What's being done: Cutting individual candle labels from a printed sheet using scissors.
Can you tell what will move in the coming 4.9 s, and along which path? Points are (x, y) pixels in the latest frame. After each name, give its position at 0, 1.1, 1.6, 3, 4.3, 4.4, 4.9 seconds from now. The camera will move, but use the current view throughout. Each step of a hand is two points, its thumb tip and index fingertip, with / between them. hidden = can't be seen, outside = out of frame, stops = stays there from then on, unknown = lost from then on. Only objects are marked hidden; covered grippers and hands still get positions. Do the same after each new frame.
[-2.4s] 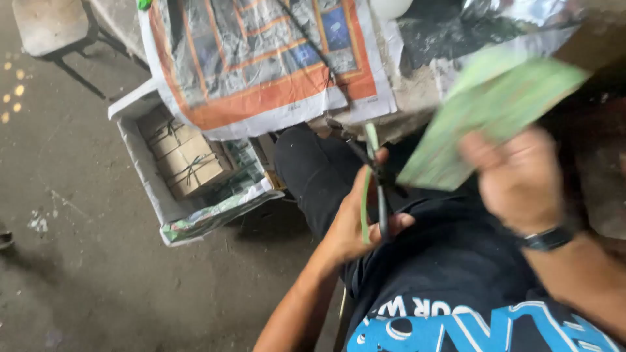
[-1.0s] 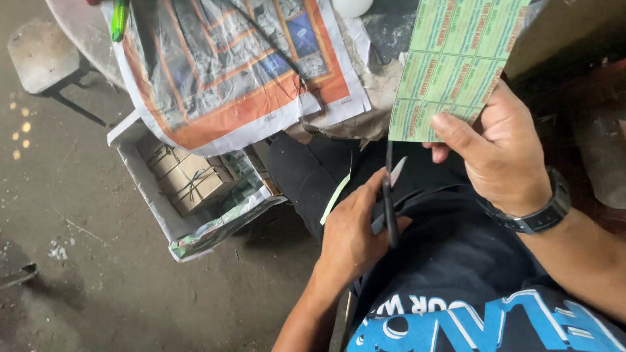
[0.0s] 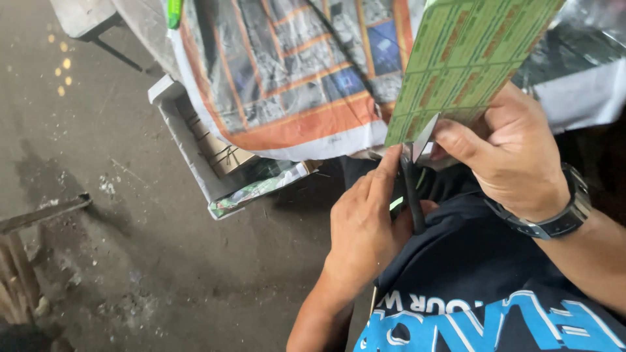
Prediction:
black-handled scissors: (410, 171) (403, 123) (388, 139) (382, 143) (386, 101) (387, 108) (389, 112)
green printed label sheet: (468, 64) (441, 10) (415, 35) (396, 54) (398, 58) stops
left hand: (429, 201)/(395, 145) (434, 156)/(389, 101) (415, 172)/(368, 120) (404, 174)/(366, 127) (405, 163)/(364, 109) (405, 159)/(367, 112) (407, 158)/(367, 112)
right hand: (434, 125)/(433, 106) (425, 50)/(415, 48) (402, 67)/(393, 56) (388, 94)/(381, 96) (385, 107)/(382, 102) (392, 108)/(389, 110) (386, 113)/(381, 113)

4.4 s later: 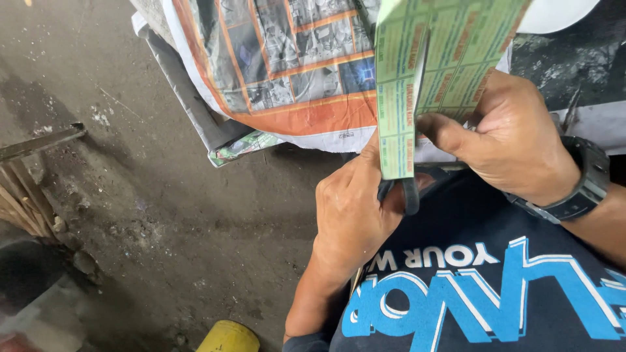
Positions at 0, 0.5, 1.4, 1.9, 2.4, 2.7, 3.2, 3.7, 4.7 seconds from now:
black-handled scissors: (415, 117) (416, 122) (421, 113) (425, 103) (442, 126) (433, 139) (443, 122) (442, 124) (434, 115)
green printed label sheet: (445, 61) (443, 60) (453, 57) (456, 56) (483, 75) (482, 74) (493, 87) (491, 91) (478, 93)
left hand: (424, 177)/(391, 119) (426, 176)/(391, 118) (434, 175)/(394, 113) (433, 175)/(395, 114) (445, 191)/(413, 128) (444, 189)/(420, 149) (440, 179)/(409, 120) (441, 180)/(412, 118) (431, 166)/(404, 103)
right hand: (419, 118)/(416, 115) (412, 124)/(406, 118) (422, 127)/(428, 131) (417, 133)/(447, 144) (508, 34)/(483, 30) (507, 40)/(477, 14) (501, 31)/(469, 11) (492, 35)/(451, 17) (472, 43)/(447, 12)

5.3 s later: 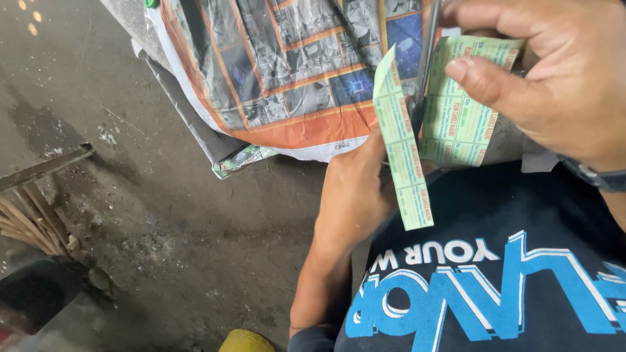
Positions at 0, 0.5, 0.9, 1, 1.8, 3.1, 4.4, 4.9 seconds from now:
black-handled scissors: (421, 103) (411, 59) (407, 81) (405, 91) (362, 130) (426, 154) (430, 150) (428, 149)
green printed label sheet: (467, 103) (490, 109) (505, 104) (502, 103) (493, 53) (482, 48) (476, 46) (473, 53)
green label strip: (401, 147) (366, 54) (386, 140) stops
left hand: (429, 166)/(410, 116) (407, 122)/(408, 98) (434, 168)/(411, 78) (452, 163)/(411, 82) (409, 166)/(368, 110) (448, 202)/(414, 137) (446, 194)/(419, 132) (434, 191)/(419, 129)
right hand: (446, 57)/(431, 16) (492, 79)/(500, 16) (519, 63)/(527, 21) (513, 69)/(526, 20) (495, 79)/(528, 78) (480, 115)/(499, 26) (471, 96)/(504, 25) (474, 88)/(506, 8)

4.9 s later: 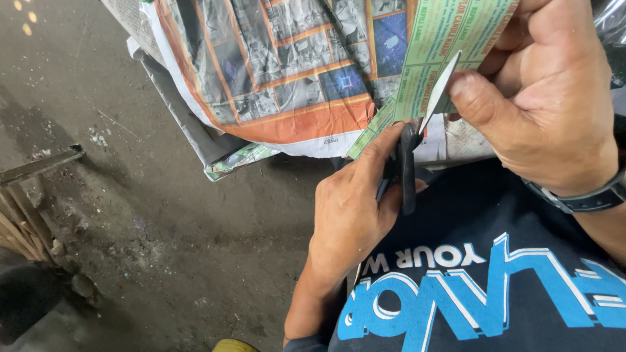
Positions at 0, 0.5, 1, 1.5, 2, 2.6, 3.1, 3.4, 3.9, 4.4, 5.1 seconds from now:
black-handled scissors: (411, 142) (410, 138) (409, 151) (410, 150) (424, 113) (424, 103) (417, 115) (418, 116) (418, 113) (417, 111) (417, 99)
green printed label sheet: (448, 45) (441, 50) (431, 56) (430, 56) (426, 50) (423, 50) (431, 48) (438, 48) (439, 45) (442, 40) (439, 35)
left hand: (416, 183)/(401, 123) (417, 180)/(398, 124) (411, 183)/(389, 114) (419, 181)/(389, 116) (420, 182)/(388, 116) (423, 181)/(393, 114) (425, 182)/(395, 111) (430, 182)/(392, 111) (435, 183)/(387, 113) (431, 187)/(398, 119) (434, 173)/(406, 120)
right hand: (449, 78)/(476, 3) (444, 100)/(469, 23) (435, 107)/(448, 34) (441, 107)/(452, 25) (428, 106)/(450, 45) (422, 107)/(448, 55) (417, 109)/(430, 59) (419, 110)/(425, 78) (410, 110)/(414, 71) (416, 115)/(427, 80) (409, 112)/(428, 98)

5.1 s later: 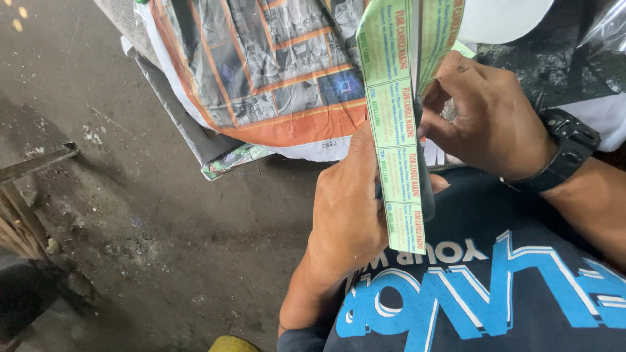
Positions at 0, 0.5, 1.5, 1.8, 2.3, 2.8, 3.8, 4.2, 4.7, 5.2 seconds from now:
black-handled scissors: (418, 108) (413, 73) (285, 92) (259, 45) (254, 43) (265, 48) stops
green printed label sheet: (438, 39) (427, 39) (461, 61) (460, 80) (496, 82) (464, 89) (443, 80) (443, 77) (435, 73) (436, 87)
green label strip: (363, 144) (363, 144) (363, 144) (363, 144) (363, 144) (363, 144) (363, 144) (409, 79) (391, 92) (455, 102)
green label strip: hidden (390, 105) (340, 71) stops
left hand: (434, 181)/(406, 127) (409, 145)/(402, 90) (299, 143)/(276, 94) (255, 99)/(237, 67) (250, 92)/(234, 71) (235, 89)/(236, 78) (394, 98)/(383, 108) (409, 100)/(375, 92) (364, 101)/(364, 94) (436, 147)/(442, 137)
right hand: (408, 116)/(427, 102) (417, 110)/(447, 83) (467, 134)/(496, 121) (482, 146)/(467, 95) (520, 148)/(500, 96) (471, 159)/(459, 117) (456, 125)/(445, 100) (451, 121)/(441, 99) (443, 119)/(435, 99) (453, 106)/(443, 102)

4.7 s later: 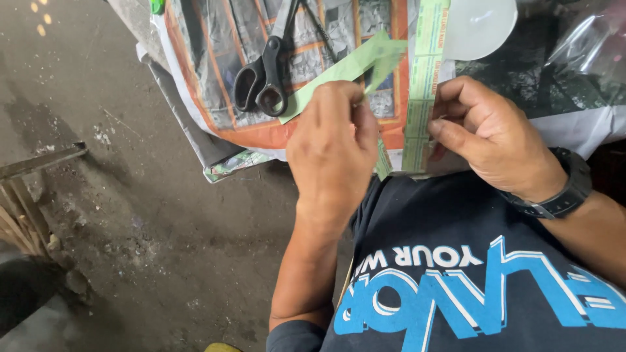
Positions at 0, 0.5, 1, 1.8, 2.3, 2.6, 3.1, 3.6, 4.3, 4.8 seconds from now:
green printed label sheet: (424, 83) (424, 95) (444, 81) (436, 83) (424, 93) (430, 97) (439, 90) (445, 86) (428, 98) (412, 118)
green label strip: (376, 93) (432, 105) (345, 101) (374, 102) (405, 91) (426, 97) (433, 90) (440, 85) (426, 98) (414, 117)
green label strip: (335, 75) (335, 75) (335, 75) (335, 75) (335, 75) (350, 66) (384, 99) (417, 120) (416, 131) (414, 128)
left hand: (357, 105)/(357, 98) (420, 147)/(424, 138) (351, 115)/(335, 116) (382, 123)/(372, 113) (411, 136)/(424, 120) (356, 79)/(328, 55) (361, 118)/(362, 116) (396, 127)/(380, 110) (398, 121)/(395, 120) (405, 127)/(385, 82)
right hand: (431, 125)/(425, 107) (439, 113)/(431, 109) (435, 116)/(434, 102) (433, 118)/(404, 100) (428, 141)/(424, 146) (452, 118)/(404, 119) (453, 105)/(413, 99) (430, 124)/(411, 99) (446, 119)/(417, 128) (418, 146)/(400, 143)

